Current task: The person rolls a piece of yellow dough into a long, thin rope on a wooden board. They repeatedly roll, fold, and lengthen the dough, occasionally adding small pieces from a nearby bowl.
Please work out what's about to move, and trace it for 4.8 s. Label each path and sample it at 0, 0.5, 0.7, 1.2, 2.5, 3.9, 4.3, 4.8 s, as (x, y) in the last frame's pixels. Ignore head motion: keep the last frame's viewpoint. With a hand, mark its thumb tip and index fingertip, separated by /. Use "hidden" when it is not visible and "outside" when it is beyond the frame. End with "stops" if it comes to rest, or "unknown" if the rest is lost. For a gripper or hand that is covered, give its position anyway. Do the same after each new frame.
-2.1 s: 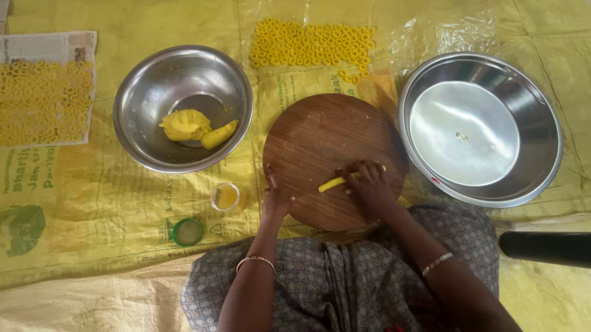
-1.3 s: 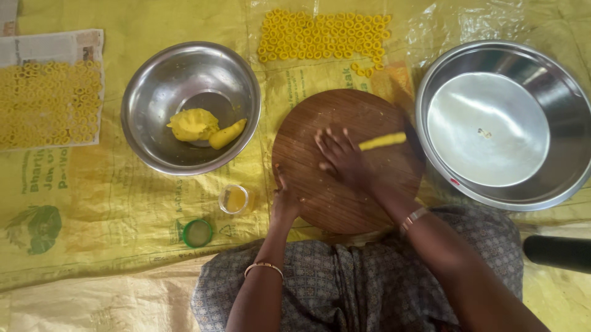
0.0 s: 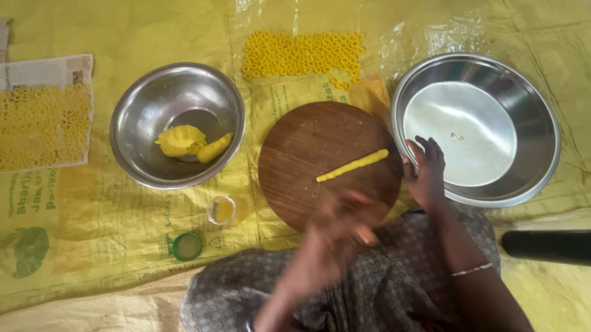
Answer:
yellow dough rope: (353, 165) (353, 165) (353, 165) (350, 160) (343, 154) (341, 158) (344, 168) (344, 155)
left hand: (297, 201)/(291, 177) (333, 217)/(338, 191) (363, 243)/(378, 215) (282, 201)/(261, 173) (282, 200)/(255, 175) stops
right hand: (405, 158)/(408, 137) (407, 167)/(408, 156) (414, 165)/(417, 154) (323, 200)/(320, 170) (303, 180)/(303, 152) (303, 188)/(299, 161) (311, 207)/(307, 178) (309, 184)/(307, 158)

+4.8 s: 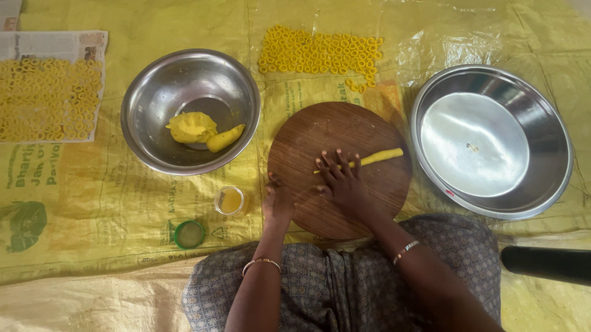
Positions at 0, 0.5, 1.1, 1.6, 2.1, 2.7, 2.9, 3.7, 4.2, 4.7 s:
right hand: (320, 189)/(321, 163) (322, 208)/(323, 179) (321, 206)/(326, 177) (323, 203)/(328, 174) (323, 196)/(327, 166) (323, 198)/(330, 166) (326, 204)/(334, 172) (325, 187)/(334, 157) (327, 191)/(336, 161) (349, 186)/(349, 164)

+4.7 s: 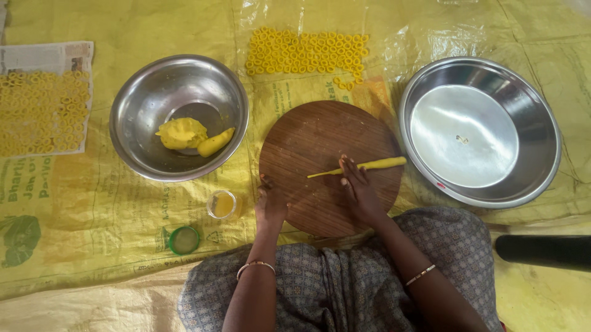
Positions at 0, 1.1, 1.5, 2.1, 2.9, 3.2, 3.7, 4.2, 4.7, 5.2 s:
right hand: (341, 183)/(340, 161) (322, 182)/(329, 152) (324, 193)/(331, 161) (325, 190)/(334, 158) (328, 191)/(338, 158) (330, 190)/(339, 158) (331, 196)/(342, 161) (332, 196)/(344, 162) (356, 168)/(356, 145) (332, 178)/(341, 148)

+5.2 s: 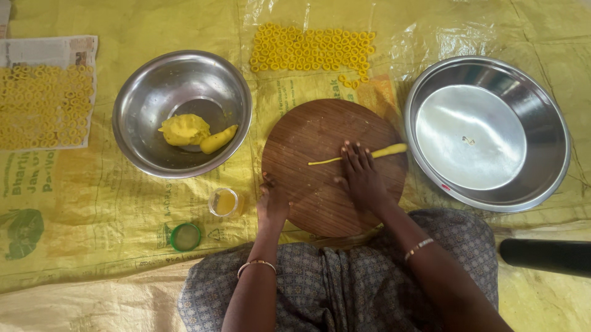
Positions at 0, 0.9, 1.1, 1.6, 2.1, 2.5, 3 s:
right hand: (335, 178)/(345, 148) (335, 181)/(349, 149) (340, 188)/(351, 155) (337, 180)/(349, 151) (337, 183)/(352, 151) (340, 193)/(355, 159) (386, 166)/(367, 147)

